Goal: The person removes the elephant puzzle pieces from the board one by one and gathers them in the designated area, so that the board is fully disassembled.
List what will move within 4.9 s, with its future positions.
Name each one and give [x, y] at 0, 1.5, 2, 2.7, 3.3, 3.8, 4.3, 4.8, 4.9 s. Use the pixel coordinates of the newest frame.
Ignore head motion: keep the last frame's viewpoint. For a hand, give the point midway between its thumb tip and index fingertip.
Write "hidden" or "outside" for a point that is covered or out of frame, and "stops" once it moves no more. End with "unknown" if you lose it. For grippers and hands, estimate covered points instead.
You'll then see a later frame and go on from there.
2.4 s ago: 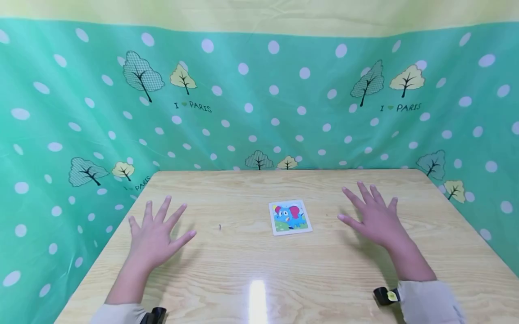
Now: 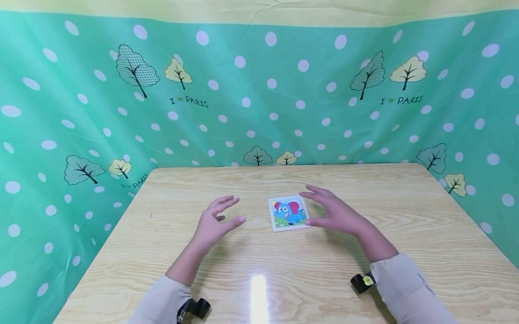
left hand: [237, 209] [270, 208] stops
right hand: [301, 210] [286, 214] [285, 216] [284, 217] [279, 215] [279, 211] stops

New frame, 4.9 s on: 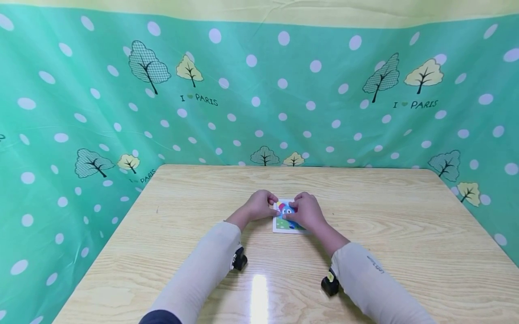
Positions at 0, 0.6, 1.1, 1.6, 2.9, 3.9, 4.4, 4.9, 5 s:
puzzle piece with red ear and yellow corner: [281, 206] [281, 205] [281, 204] [277, 203] [255, 198] stops
left hand: [276, 209] [277, 205] [276, 205] [274, 204] [251, 198] [246, 198] [247, 197] [252, 202] [254, 204]

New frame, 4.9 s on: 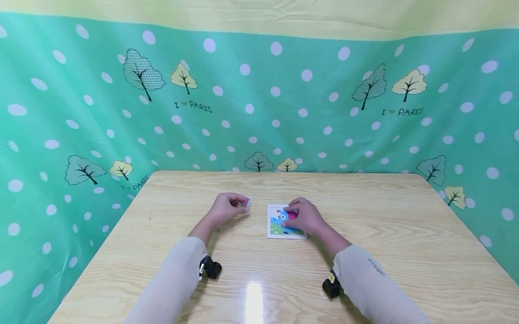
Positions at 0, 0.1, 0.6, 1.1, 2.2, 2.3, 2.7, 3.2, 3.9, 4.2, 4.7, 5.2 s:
blue elephant trunk puzzle piece: [276, 220] [276, 220] [276, 220] [276, 220] [276, 220] [276, 220] [277, 219] [277, 218] [277, 219] [276, 217] [269, 214] [258, 213]
left hand: [246, 207] [248, 209] [260, 216] [269, 221] [271, 222] [271, 222] [271, 222] [272, 221] [273, 221] [271, 220] [263, 217] [253, 215]

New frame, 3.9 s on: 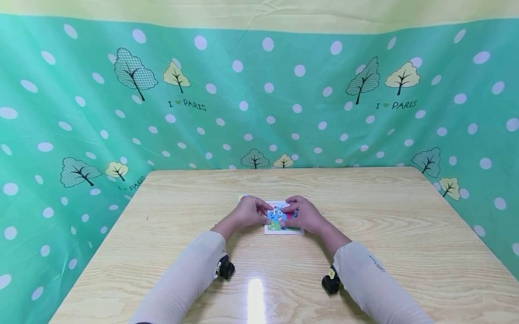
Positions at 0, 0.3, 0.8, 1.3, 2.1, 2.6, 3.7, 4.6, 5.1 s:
blue elephant trunk puzzle piece: [274, 215] [273, 214] [265, 211] [255, 210] [238, 202] [227, 199] stops
left hand: [270, 218] [268, 217] [260, 214] [249, 212] [231, 204] [219, 200] [222, 199] [223, 200] [230, 201]

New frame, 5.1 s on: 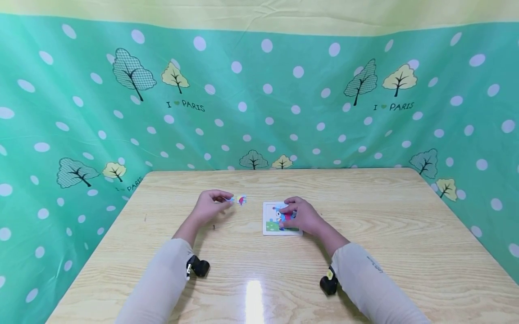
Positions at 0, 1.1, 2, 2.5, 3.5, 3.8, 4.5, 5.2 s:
left hand: [228, 201] [246, 208] [259, 213] [269, 222] [269, 227] [269, 227] [268, 227] [263, 217]

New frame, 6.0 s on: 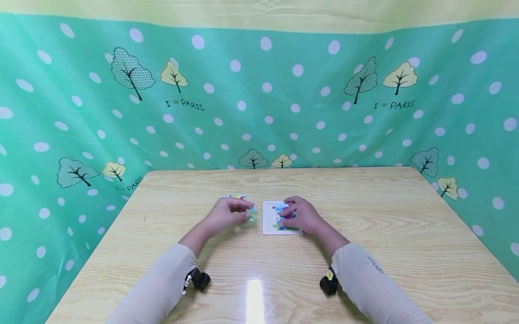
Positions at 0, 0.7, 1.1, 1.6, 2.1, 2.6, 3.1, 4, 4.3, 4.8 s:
green grass puzzle piece: [252, 214] [237, 211] [227, 206] [217, 202] [214, 198] stops
left hand: [248, 212] [232, 208] [220, 204] [210, 201] stops

